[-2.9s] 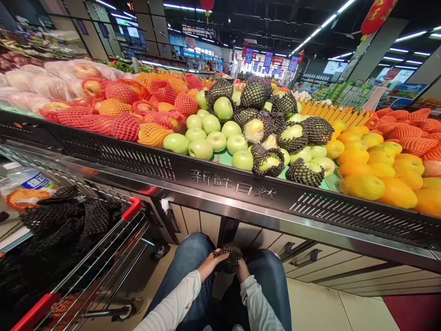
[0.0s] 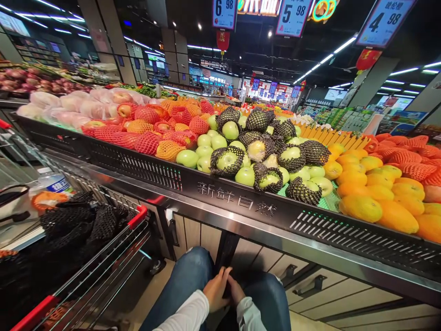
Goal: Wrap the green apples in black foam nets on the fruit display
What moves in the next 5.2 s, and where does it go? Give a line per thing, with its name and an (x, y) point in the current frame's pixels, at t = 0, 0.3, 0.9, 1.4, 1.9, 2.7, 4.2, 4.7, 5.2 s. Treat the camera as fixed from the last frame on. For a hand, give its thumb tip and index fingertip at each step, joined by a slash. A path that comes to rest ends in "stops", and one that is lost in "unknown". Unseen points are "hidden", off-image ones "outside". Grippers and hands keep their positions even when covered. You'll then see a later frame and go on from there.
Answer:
green apple: (245, 177) (245, 177) (245, 177) (245, 177) (245, 177) (245, 177) hidden (206, 282) (217, 280)
black foam net: hidden (228, 275) (227, 276) (236, 271) (225, 265) (222, 287) hidden hidden (222, 286)
left hand: (224, 303)/(230, 270) (230, 285)/(228, 262) (228, 270)/(229, 273) (229, 278)/(228, 279) (233, 248)/(235, 237) (252, 182)/(246, 173) unknown
right hand: (223, 273)/(221, 280) (232, 271)/(233, 269) (230, 269)/(230, 270) unknown

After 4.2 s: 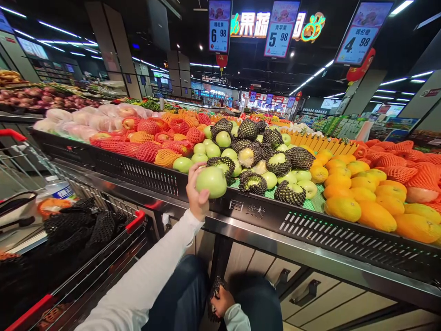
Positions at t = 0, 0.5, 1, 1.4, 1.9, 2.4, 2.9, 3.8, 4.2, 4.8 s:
green apple: hidden (201, 287) (213, 286) (214, 286) (213, 282) (215, 289) (225, 283) (221, 199) (243, 171) (245, 171)
black foam net: hidden hidden (218, 292) (219, 288) (213, 284) (212, 291) (226, 285) (221, 199) (244, 168) (244, 169)

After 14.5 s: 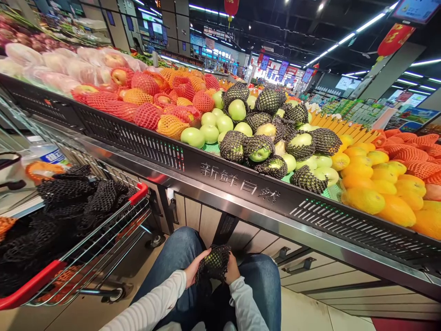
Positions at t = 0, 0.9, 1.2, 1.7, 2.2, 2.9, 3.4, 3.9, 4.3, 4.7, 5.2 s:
green apple: (218, 261) (226, 256) (222, 253) (220, 256) (220, 255) (218, 262) (195, 198) (216, 130) (215, 138) (213, 139) (211, 141)
black foam net: (218, 261) (226, 256) (222, 253) (216, 253) (218, 255) (218, 262) (196, 198) (216, 130) (215, 138) (213, 139) (211, 141)
black foam net: (203, 283) (206, 274) (206, 268) (205, 271) (207, 279) (208, 245) (209, 215) (202, 187) (196, 164) (192, 175) (202, 224)
left hand: (211, 248)/(221, 255) (215, 253)/(213, 254) (212, 251)/(211, 249) (212, 248)/(209, 243) (217, 257)/(216, 248) (221, 276)/(220, 251) (205, 205)/(183, 188) (216, 145)/(206, 116) (202, 144)/(208, 125) (192, 160)/(205, 136) (200, 170)/(206, 142)
right hand: (214, 262)/(216, 250) (221, 257)/(222, 247) (219, 258)/(225, 245) (216, 264)/(224, 250) (230, 248)/(223, 245) (223, 249)/(217, 250) (234, 242)/(221, 245) (232, 241)/(217, 247) (230, 243)/(215, 248) (227, 244)/(214, 249) (224, 245)/(214, 250)

